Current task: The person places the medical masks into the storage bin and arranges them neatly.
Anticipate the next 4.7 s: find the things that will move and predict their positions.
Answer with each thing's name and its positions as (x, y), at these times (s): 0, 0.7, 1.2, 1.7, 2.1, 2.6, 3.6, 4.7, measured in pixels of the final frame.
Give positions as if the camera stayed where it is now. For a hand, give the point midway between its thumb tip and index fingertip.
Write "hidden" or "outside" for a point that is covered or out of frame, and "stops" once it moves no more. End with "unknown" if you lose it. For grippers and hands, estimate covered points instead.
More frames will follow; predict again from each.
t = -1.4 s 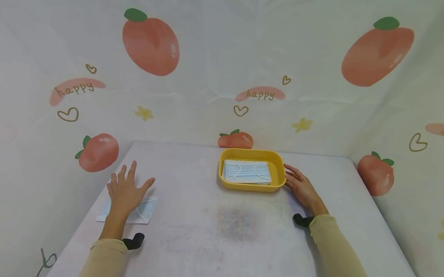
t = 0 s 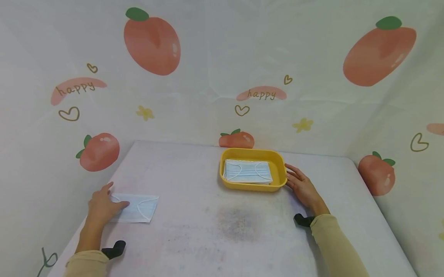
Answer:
light blue medical mask: (129, 209) (131, 208) (141, 206) (145, 203) (150, 196) (156, 185) (183, 171) (217, 159)
left hand: (113, 194) (114, 198) (119, 193) (124, 191) (126, 184) (138, 175) (165, 160) (199, 150)

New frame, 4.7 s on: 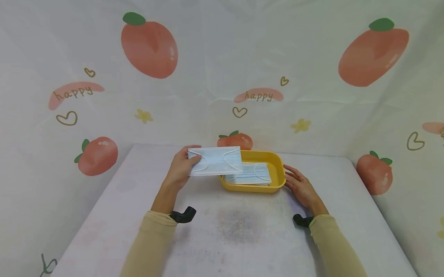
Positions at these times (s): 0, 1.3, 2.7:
light blue medical mask: (215, 161) (241, 160) hidden
left hand: (198, 152) (225, 149) unknown

